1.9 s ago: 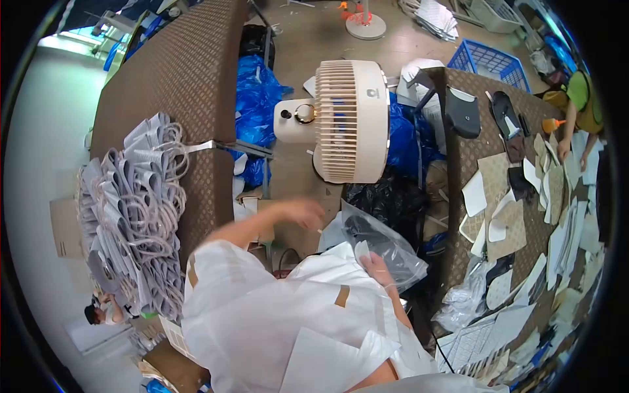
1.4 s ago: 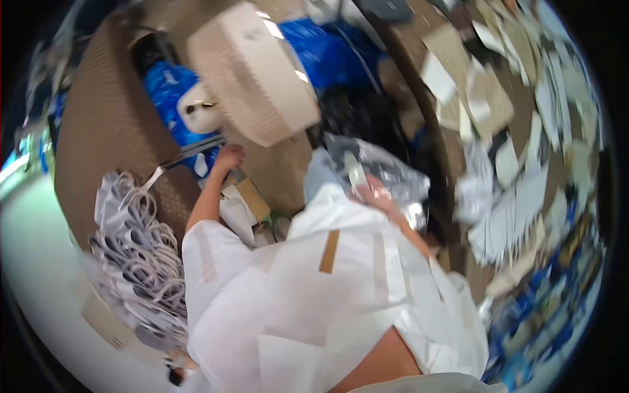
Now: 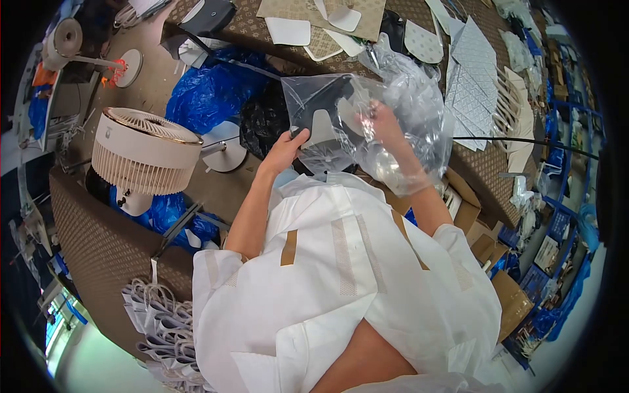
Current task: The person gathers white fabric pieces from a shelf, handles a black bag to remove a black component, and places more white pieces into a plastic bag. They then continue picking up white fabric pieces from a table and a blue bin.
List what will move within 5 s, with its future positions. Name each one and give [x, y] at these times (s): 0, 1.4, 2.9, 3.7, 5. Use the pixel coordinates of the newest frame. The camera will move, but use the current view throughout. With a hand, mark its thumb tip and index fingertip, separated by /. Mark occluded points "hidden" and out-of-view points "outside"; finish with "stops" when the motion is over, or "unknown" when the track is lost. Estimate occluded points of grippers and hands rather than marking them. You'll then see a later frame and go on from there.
large clear plastic bag with black and pale pieces: [364, 128] [351, 140] [356, 130] [402, 52] [402, 52]
small white fabric piece: [357, 106] [353, 128] [365, 131] [404, 182] [142, 278]
left hand: [307, 131]/[308, 136] [304, 135]/[306, 129] [297, 112]/[310, 113] [370, 100]/[369, 97] [144, 278]/[143, 268]
right hand: [356, 120]/[358, 109] [349, 130]/[350, 126] [366, 126]/[363, 126] [410, 170]/[405, 169] [153, 284]/[152, 277]

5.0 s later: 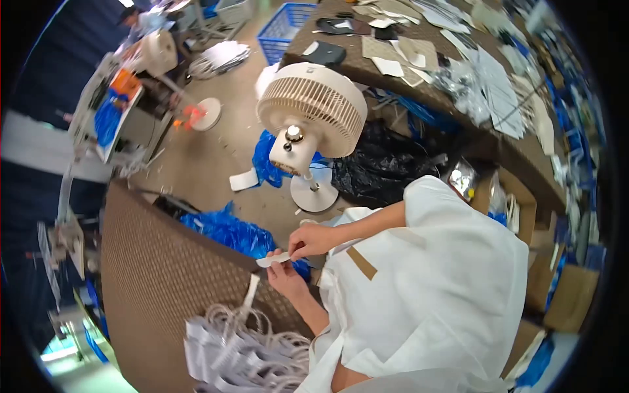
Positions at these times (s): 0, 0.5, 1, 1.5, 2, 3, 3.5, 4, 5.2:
small white fabric piece: [273, 259] [206, 185] [166, 135] [172, 88] [202, 34] [231, 10] [238, 10] [239, 3] outside
left hand: [273, 262]/[269, 253] [209, 193]/[208, 189] [167, 141]/[169, 139] [174, 92]/[174, 90] [201, 33]/[205, 34] [235, 6]/[238, 7] [241, 3]/[244, 5] outside/[243, 0] outside
right hand: [297, 259]/[295, 252] [216, 194]/[220, 187] [167, 142]/[171, 137] [173, 91]/[175, 91] [199, 38]/[204, 38] [227, 12]/[232, 12] [235, 14]/[239, 15] [236, 7]/[240, 8] outside

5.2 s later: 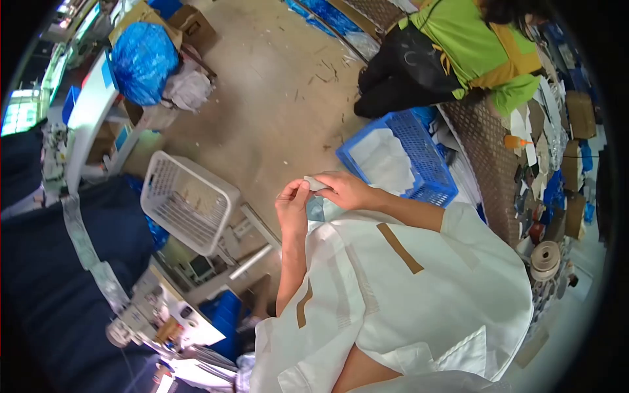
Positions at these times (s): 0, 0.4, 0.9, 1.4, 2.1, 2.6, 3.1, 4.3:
small white fabric piece: [314, 183] [311, 110] [304, 63] [298, 27] [302, 37] [296, 36] [294, 34] [291, 54]
left hand: [304, 182]/[306, 180] [231, 139]/[223, 150] [198, 39]/[202, 44] outside [352, 36]/[354, 35] [326, 24]/[338, 22] [324, 16]/[332, 15] [322, 17]/[321, 17]
right hand: [320, 196]/[313, 184] [303, 115]/[318, 113] [278, 46]/[281, 53] [296, 24]/[296, 28] [297, 39]/[308, 40] [293, 38]/[304, 40] [292, 36]/[303, 37] [288, 54]/[295, 56]

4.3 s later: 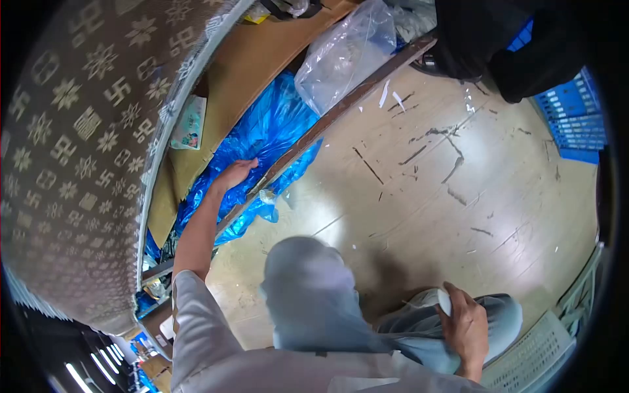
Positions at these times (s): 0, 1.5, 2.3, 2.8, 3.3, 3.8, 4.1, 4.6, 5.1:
small white fabric piece: [444, 302] [352, 286] [335, 287] [441, 271] hidden hidden hidden hidden [509, 252]
left hand: [257, 161]/[257, 163] [249, 235]/[250, 230] [307, 280]/[308, 278] [256, 321]/[263, 313] unknown
right hand: [444, 311]/[450, 288] [352, 299]/[351, 282] [336, 298]/[336, 289] [420, 284]/[417, 269] unknown

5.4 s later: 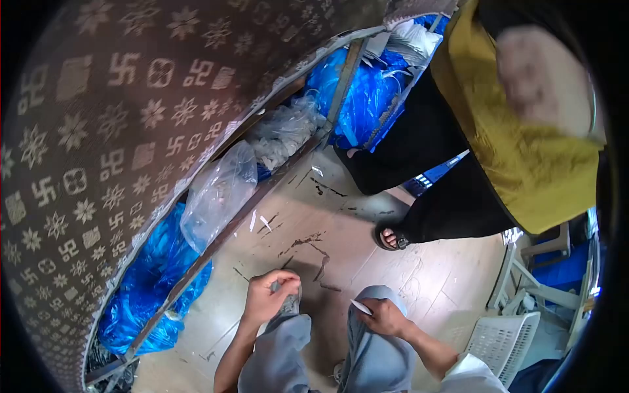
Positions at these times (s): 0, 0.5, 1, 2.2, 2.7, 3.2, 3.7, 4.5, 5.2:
small white fabric piece: [362, 308] [377, 312] [382, 309] [360, 289] [362, 280] [382, 290] [381, 251] [339, 303] outside
translucent white plastic bag of pieces: [219, 195] [222, 196] [208, 214] [216, 220] [219, 227] [221, 226] [211, 234] stops
left hand: [297, 285]/[295, 279] [229, 192]/[228, 171] [192, 240]/[197, 238] [198, 200]/[201, 195] [202, 229]/[208, 218] [198, 238]/[200, 228] outside/[305, 383] [336, 388]/[330, 375] outside
right hand: [361, 317]/[358, 308] [375, 322]/[374, 304] [375, 311]/[375, 302] [353, 292]/[351, 286] [352, 283]/[349, 277] [378, 296]/[375, 286] [397, 252]/[380, 263] [349, 292]/[339, 306] outside

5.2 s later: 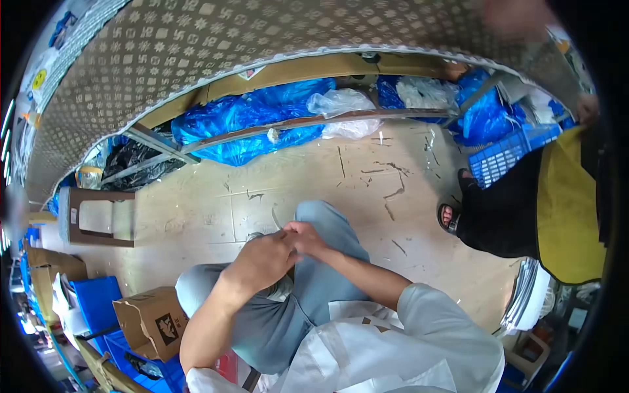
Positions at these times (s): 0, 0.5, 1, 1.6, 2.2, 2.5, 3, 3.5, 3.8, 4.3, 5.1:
small white fabric piece: [290, 231] [202, 186] [142, 150] [102, 168] [100, 145] [100, 135] [100, 121] [132, 143] [127, 139] [101, 153] [119, 91]
brown plastic stool with blue-gray cushion: [93, 216] [93, 216] [93, 216] [88, 221] [88, 254] [89, 247] stops
black plastic bag: [140, 164] [140, 164] [140, 164] [140, 164] [132, 177] [137, 168] [123, 165] [133, 164] [132, 163] [120, 169] [120, 169]
clear plastic bag with tan and white straps: [92, 169] [92, 169] [92, 169] [92, 169] [92, 169] [92, 169] [92, 169] [92, 169] [92, 169] [92, 169] [118, 141]
left hand: [293, 262]/[291, 244] [258, 266]/[255, 261] [182, 195]/[184, 193] [99, 193]/[97, 192] [109, 221]/[106, 219] [118, 193]/[116, 197] [103, 188]/[99, 186] [125, 172]/[128, 170] [126, 173]/[128, 171] [120, 171]/[123, 169] [121, 171]/[124, 172]
right hand: [278, 234]/[285, 238] [253, 240]/[252, 242] [148, 158]/[148, 155] [102, 174]/[106, 177] [128, 159]/[128, 161] [125, 138]/[127, 137] [102, 124]/[99, 122] [131, 137]/[129, 142] [128, 138]/[126, 138] [101, 153]/[101, 154] [120, 92]/[123, 90]

